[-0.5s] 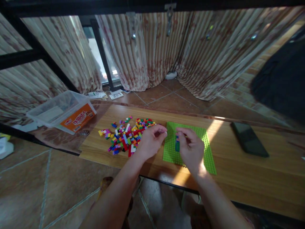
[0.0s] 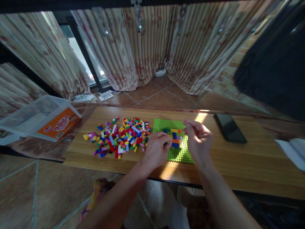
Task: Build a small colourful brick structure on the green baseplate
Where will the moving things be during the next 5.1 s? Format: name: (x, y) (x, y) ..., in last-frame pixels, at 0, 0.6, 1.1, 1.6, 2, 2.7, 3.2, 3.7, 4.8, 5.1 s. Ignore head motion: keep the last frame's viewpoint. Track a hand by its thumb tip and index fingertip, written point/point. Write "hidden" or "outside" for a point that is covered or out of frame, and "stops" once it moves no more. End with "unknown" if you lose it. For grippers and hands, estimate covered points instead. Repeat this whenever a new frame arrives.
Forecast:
small white brick: hidden hidden (162, 132) (162, 132) (163, 133) (171, 145) (170, 146) (170, 145) (171, 144) hidden
left hand: (170, 144)/(173, 144) (167, 139)/(169, 139) (163, 130)/(163, 132) (165, 131)/(163, 135) (165, 131)/(164, 137) (165, 139)/(167, 142) (165, 141)/(167, 145) (165, 141)/(167, 145) (164, 141)/(166, 144) (136, 129)/(139, 129)
right hand: (187, 125)/(184, 123) (185, 126)/(182, 124) (167, 135)/(165, 132) (165, 135)/(161, 134) (166, 135)/(163, 134) (172, 143)/(172, 145) (171, 143)/(170, 147) (171, 142)/(171, 145) (172, 142)/(171, 143) (173, 141)/(172, 142)

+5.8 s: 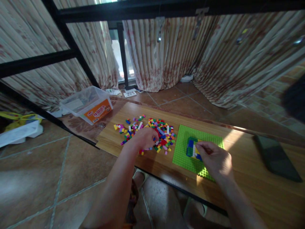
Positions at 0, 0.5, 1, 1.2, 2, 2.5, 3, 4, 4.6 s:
small white brick: hidden hidden hidden hidden (183, 145) (199, 147) (200, 152) (195, 154) (195, 153)
left hand: (152, 143)/(158, 143) (155, 143)/(160, 145) (158, 145)/(160, 146) (158, 144)/(160, 146) (184, 146)/(182, 147) (198, 149)/(196, 151) (195, 149)/(194, 151) (193, 150)/(192, 154) (193, 151)/(192, 154)
right hand: (197, 145)/(196, 145) (196, 146)/(195, 146) (195, 146)/(194, 146) (195, 146)/(194, 146) (188, 152)/(186, 145) (206, 147)/(202, 145) (203, 154)/(198, 155) (200, 157)/(195, 160) (200, 156)/(194, 158)

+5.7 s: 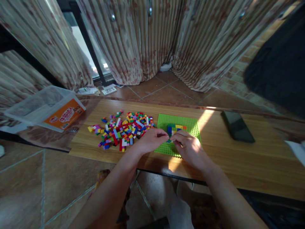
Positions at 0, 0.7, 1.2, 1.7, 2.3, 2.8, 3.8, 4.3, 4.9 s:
left hand: (168, 138)/(169, 141) (168, 138)/(170, 141) (169, 139)/(170, 141) (169, 139)/(170, 141) (169, 139)/(170, 141) (168, 139)/(170, 141) (167, 137)/(168, 140) (143, 123)/(146, 121) (153, 132)/(155, 133)
right hand: (176, 141)/(170, 143) (176, 140)/(173, 141) (178, 139)/(176, 139) (177, 139)/(176, 139) (176, 139)/(175, 138) (175, 139)/(175, 138) (173, 134)/(174, 128) (169, 139)/(171, 129) (171, 140)/(171, 131)

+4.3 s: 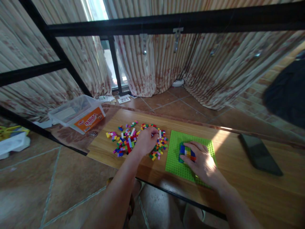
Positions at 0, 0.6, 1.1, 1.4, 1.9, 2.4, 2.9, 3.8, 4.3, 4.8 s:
left hand: (157, 135)/(160, 134) (166, 145)/(167, 147) (172, 144)/(173, 144) (174, 144)/(179, 144) (180, 145)/(184, 143) (182, 143)/(188, 145) (184, 144)/(188, 146) (169, 132)/(173, 129) (162, 138)/(167, 138) (168, 141)/(172, 143)
right hand: (182, 155)/(184, 145) (184, 157)/(184, 147) (192, 150)/(190, 145) (203, 147)/(199, 145) (201, 147)/(196, 145) (201, 147)/(196, 146) (195, 147)/(192, 146) (168, 162)/(166, 160) (163, 159)/(161, 161) (192, 148)/(189, 147)

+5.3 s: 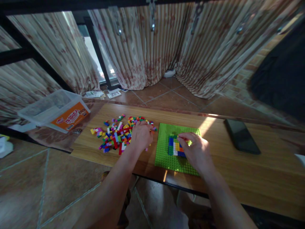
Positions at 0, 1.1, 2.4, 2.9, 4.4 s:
left hand: (151, 132)/(153, 131) (156, 131)/(159, 129) (158, 129)/(160, 129) (157, 132)/(160, 133) (164, 135)/(166, 135)
right hand: (180, 137)/(178, 138) (178, 138)/(176, 138) (176, 139)/(174, 139) (180, 138)/(177, 138) (177, 135)/(173, 128)

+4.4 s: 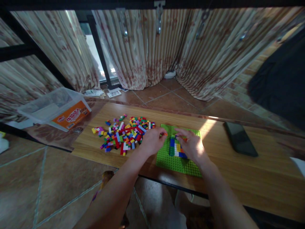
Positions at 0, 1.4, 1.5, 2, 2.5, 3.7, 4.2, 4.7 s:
left hand: (165, 136)/(168, 136) (171, 136)/(173, 138) (171, 137)/(172, 136) (172, 139)/(173, 136) (172, 139)/(173, 136) (157, 135)/(160, 134) (159, 135)/(161, 134) (166, 137)/(170, 136)
right hand: (178, 136)/(174, 129) (182, 136)/(179, 138) stops

